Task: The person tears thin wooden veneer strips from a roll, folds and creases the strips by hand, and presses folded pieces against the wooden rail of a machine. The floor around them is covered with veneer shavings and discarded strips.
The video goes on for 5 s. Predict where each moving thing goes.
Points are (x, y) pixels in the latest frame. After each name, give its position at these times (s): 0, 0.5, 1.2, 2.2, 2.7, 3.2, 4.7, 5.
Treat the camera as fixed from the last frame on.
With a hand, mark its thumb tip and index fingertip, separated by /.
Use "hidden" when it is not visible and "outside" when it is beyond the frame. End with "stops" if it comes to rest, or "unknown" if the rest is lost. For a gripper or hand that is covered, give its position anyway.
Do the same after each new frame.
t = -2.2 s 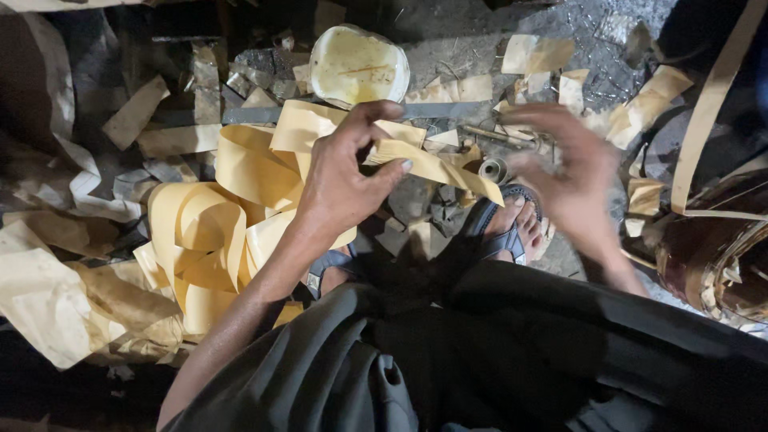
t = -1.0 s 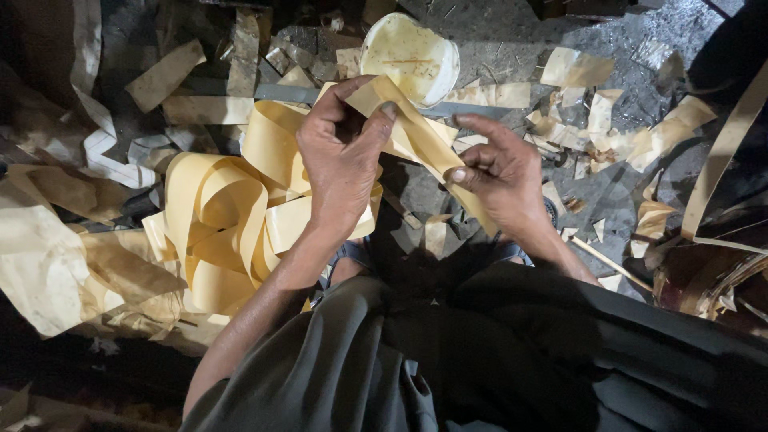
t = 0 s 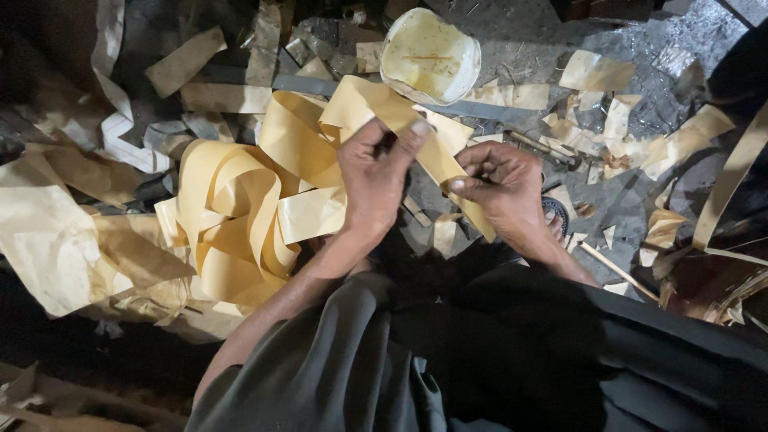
short yellow veneer strip: (430, 150) (429, 158) (378, 185) (603, 220) outside outside outside outside
left hand: (419, 130)/(420, 125) (410, 137)/(398, 119) (387, 107)/(385, 101) (758, 173)/outside unknown
right hand: (449, 185)/(457, 166) (448, 190)/(456, 163) (447, 122)/(445, 80) (669, 172)/(681, 139) outside outside outside outside

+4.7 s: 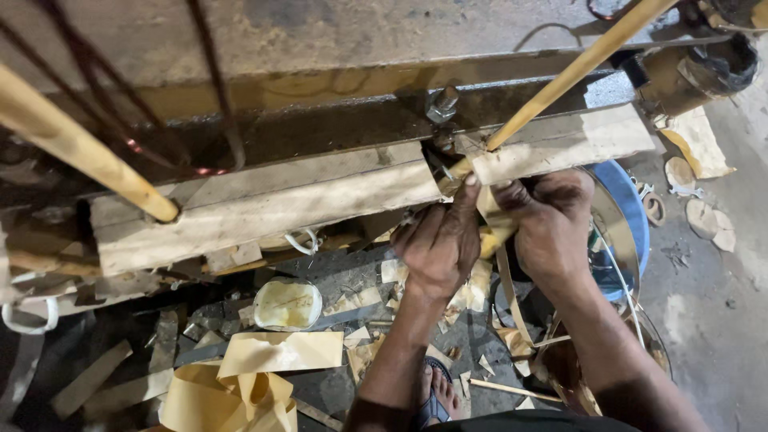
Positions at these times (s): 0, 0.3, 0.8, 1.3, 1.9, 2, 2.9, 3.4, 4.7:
short yellow veneer strip: (492, 216) (477, 188) (472, 251) (388, 258) (456, 175) (455, 200) hidden hidden (412, 196)
left hand: (474, 200)/(471, 184) (475, 220)/(475, 197) (487, 194)/(485, 180) (461, 192)/(458, 174) (441, 225)/(431, 194) (444, 227)/(431, 196) (463, 208)/(459, 179) (437, 226)/(435, 188) (418, 223)/(419, 199)
right hand: (513, 198)/(545, 181) (499, 194)/(539, 187) (457, 221)/(460, 202) (486, 182)/(498, 182) (443, 168)/(450, 180) (443, 162)/(458, 176) (471, 183)/(499, 209) (459, 203)/(445, 203) (430, 212)/(427, 202)

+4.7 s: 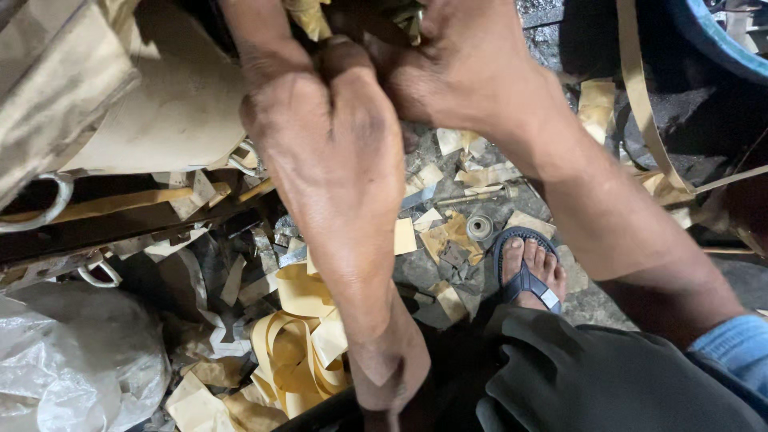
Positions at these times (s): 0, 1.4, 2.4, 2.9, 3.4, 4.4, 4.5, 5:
short yellow veneer strip: (307, 17) outside (383, 96) (398, 68) outside (459, 31) (458, 16) (393, 9)
left hand: (332, 63)/(313, 18) (422, 5)/outside (374, 61)/(391, 14) (447, 54)/(420, 16) outside (467, 4)/outside (446, 3)/outside (405, 77)/(394, 22)
right hand: (369, 31)/(354, 13) (367, 72)/(367, 25) outside outside outside (419, 81)/(456, 11) outside outside

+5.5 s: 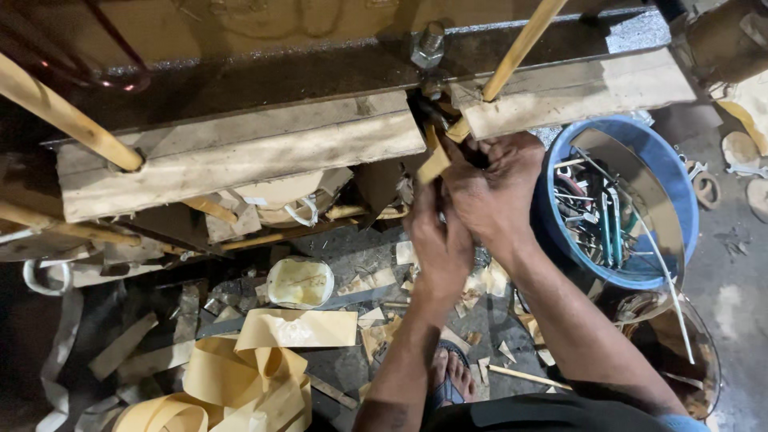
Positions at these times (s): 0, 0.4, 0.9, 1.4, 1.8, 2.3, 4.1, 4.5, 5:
short yellow veneer strip: (434, 156) (453, 144) (460, 142) (454, 151) (470, 129) (468, 126) (457, 151) (458, 148) (464, 138)
left hand: (446, 187)/(439, 160) (451, 188)/(464, 194) (455, 171)/(470, 179) (438, 166)/(466, 162) (447, 166)/(461, 168) (458, 196)/(435, 160) (424, 155)/(451, 197) (429, 150)/(450, 204) (471, 180)/(478, 162)
right hand: (456, 147)/(456, 158) (494, 153)/(495, 147) (478, 172)/(510, 162) (454, 206)/(460, 194) (466, 154)/(491, 176) (460, 149)/(472, 164) (465, 235)/(486, 217) (497, 173)/(505, 174) (460, 161)/(464, 136)

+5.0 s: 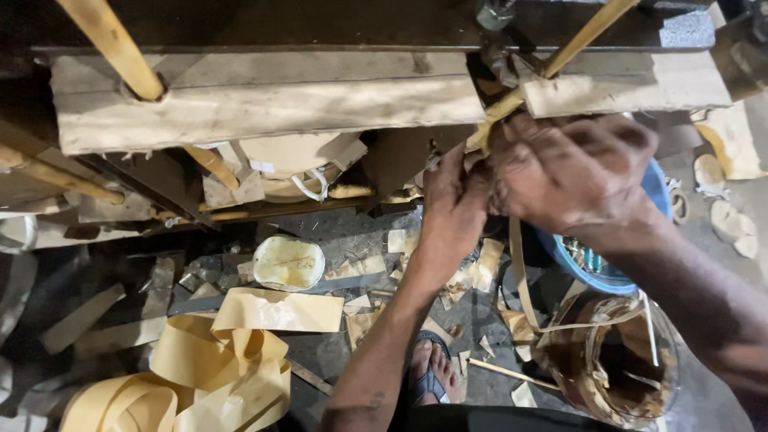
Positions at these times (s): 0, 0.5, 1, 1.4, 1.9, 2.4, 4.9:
short yellow veneer strip: (490, 126) (510, 113) (486, 124) (477, 129) (471, 126) (469, 134) hidden
left hand: (487, 172)/(495, 154) (506, 139)/(522, 145) (463, 137)/(504, 146) (489, 166)/(453, 133) (477, 136)/(463, 113) (444, 133)/(483, 154) (287, 329)/(279, 317)
right hand: (487, 149)/(497, 123) (555, 185)/(554, 181) (498, 262)/(513, 242) (485, 274)/(491, 257) (465, 289)/(465, 276) (442, 289)/(439, 279) (346, 296)/(331, 271)

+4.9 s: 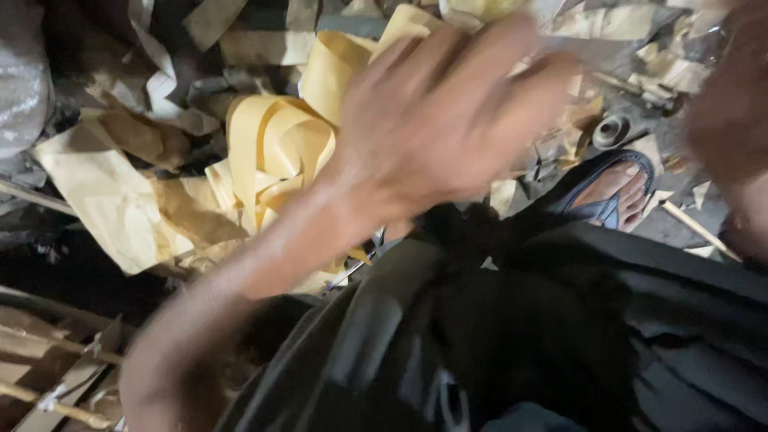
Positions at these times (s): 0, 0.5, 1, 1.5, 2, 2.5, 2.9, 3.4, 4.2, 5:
short yellow veneer strip: hidden (452, 160) (512, 139) (531, 120) (577, 101) (586, 86) (581, 76) (596, 106) (534, 73) outside
long loosely coiled yellow veneer ribbon: (294, 138) (321, 148) (327, 139) stops
left hand: (540, 99)/(543, 75) (436, 167)/(432, 133) (423, 143)/(428, 132) (450, 130)/(442, 73) (463, 93)/(481, 91) (515, 71)/(504, 60) (589, 81)/(574, 59) (604, 32)/(579, 27) (523, 43)/(508, 50) (635, 2)/outside
right hand: (634, 62)/(641, 0) (471, 141)/(475, 112) (608, 78)/(616, 49) (621, 77)/(653, 40) (658, 88)/(702, 48) (712, 94)/outside (589, 99)/(616, 24) (592, 99)/(603, 58) (595, 130)/(633, 70) outside

